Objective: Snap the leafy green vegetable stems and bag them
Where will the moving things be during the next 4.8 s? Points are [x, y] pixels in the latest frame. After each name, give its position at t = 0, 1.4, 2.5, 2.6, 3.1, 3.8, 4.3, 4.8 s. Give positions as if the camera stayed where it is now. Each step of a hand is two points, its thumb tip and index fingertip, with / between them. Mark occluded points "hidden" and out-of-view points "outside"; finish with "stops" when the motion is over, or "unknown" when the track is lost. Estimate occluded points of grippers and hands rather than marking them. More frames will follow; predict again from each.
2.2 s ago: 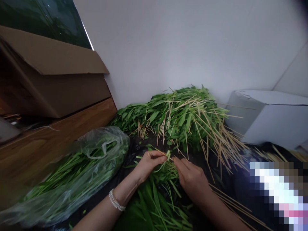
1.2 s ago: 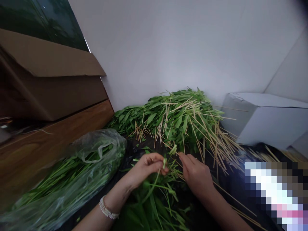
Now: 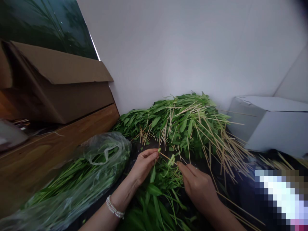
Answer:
leafy green stem: [154, 175] [153, 175] [153, 176] [153, 176] [153, 177] [158, 181] [161, 172] [160, 172]
left hand: [159, 154]/[158, 151] [159, 153]/[158, 150] [158, 152]/[157, 150] [158, 152]/[157, 150] [160, 154]/[159, 152] [166, 160]/[166, 162] outside/[183, 228] [186, 222]/[191, 218]

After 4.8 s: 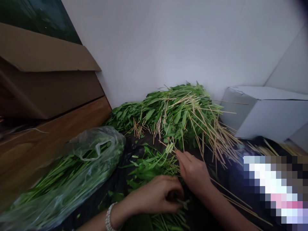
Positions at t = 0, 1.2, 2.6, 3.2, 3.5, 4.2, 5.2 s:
bamboo skewer threaded with greens: [174, 151] [174, 152] [169, 155] [169, 156] [169, 157] [169, 159] [166, 159]
green stem with long broad leaves: [174, 202] [140, 177] [140, 173] [140, 173] [140, 173] [142, 175] [141, 176]
left hand: [179, 208]/[184, 204] [153, 150]/[155, 147] [153, 147]/[155, 146] [153, 147]/[155, 147] [154, 147]/[155, 150] [155, 150]/[156, 149] [159, 155]/[160, 157]
right hand: [181, 157]/[176, 152] [181, 158]/[175, 152] [177, 162]/[170, 156] [177, 162]/[170, 157] [176, 163]/[170, 158] [176, 164]/[168, 159] [173, 164]/[167, 160]

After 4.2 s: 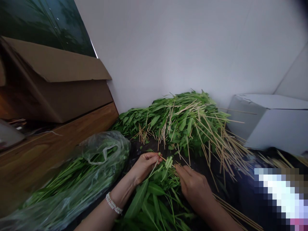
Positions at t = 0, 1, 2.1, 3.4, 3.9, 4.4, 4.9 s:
green stem with long broad leaves: [147, 182] [147, 183] [145, 173] [146, 178] [150, 169] [150, 171] hidden
slender leafy green stem: hidden hidden [146, 167] [153, 175] [156, 166] [156, 167] hidden
thick leafy green stem: hidden hidden hidden hidden hidden [178, 217] [158, 178]
left hand: [161, 157]/[162, 156] [164, 162]/[165, 164] [156, 153]/[157, 152] [161, 161]/[161, 161] [179, 193]/[176, 193] outside/[190, 230] [154, 154]/[154, 153]

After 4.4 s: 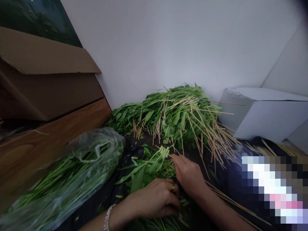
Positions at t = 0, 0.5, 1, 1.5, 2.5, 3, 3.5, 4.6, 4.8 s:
thick leafy green stem: [172, 205] [151, 171] [150, 172] [149, 173] [148, 180] stops
left hand: [181, 218]/[182, 217] [147, 148]/[148, 147] [149, 146]/[149, 145] [150, 147]/[150, 146] [149, 146]/[153, 154] [147, 145]/[150, 143] [149, 147]/[150, 146] [151, 150]/[151, 148] [151, 150]/[151, 148]

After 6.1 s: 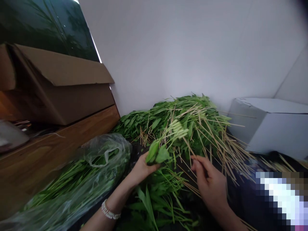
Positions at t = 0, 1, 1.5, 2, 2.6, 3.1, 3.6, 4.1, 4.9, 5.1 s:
bamboo skewer threaded with greens: [191, 150] [190, 149] [191, 153] [180, 137] [180, 96] [182, 102] hidden hidden hidden hidden
thin leafy green stem: [158, 142] [158, 137] [166, 131] [140, 113] [182, 58] hidden hidden hidden hidden hidden
bare bamboo skewer: hidden hidden hidden hidden hidden hidden hidden [193, 177] [200, 170] [200, 168]
left hand: [162, 166]/[161, 155] [189, 167]/[190, 169] [191, 167]/[194, 165] [188, 144]/[189, 142] [175, 104]/[179, 105] [178, 101]/[179, 98] [158, 150]/[160, 150] [168, 167]/[170, 169] outside/[193, 220] [179, 181]/[180, 180]
right hand: [196, 163]/[192, 159] [195, 162]/[188, 159] [196, 166]/[191, 154] [193, 164]/[185, 162] [184, 172]/[178, 162] [181, 173]/[174, 164] [195, 164]/[190, 167] [194, 173]/[193, 176] [192, 167]/[185, 160] [193, 165]/[187, 158]

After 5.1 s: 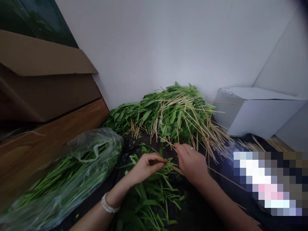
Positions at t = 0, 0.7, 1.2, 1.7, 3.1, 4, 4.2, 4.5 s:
bare bamboo skewer: [186, 153] [185, 160] [185, 161] [185, 161] [183, 153] [175, 155] [172, 157] [172, 157]
left hand: [166, 166]/[168, 165] [164, 165]/[167, 165] [164, 165]/[166, 166] [164, 164]/[165, 163] [162, 163]/[171, 156] [145, 143]/[149, 142] [147, 143]/[148, 142] [148, 145]/[150, 143]
right hand: [179, 151]/[174, 146] [184, 150]/[180, 151] [184, 155]/[184, 157] [184, 155]/[183, 158] [180, 152]/[181, 156] [173, 156]/[167, 149] [174, 158]/[164, 151] [174, 158]/[165, 151]

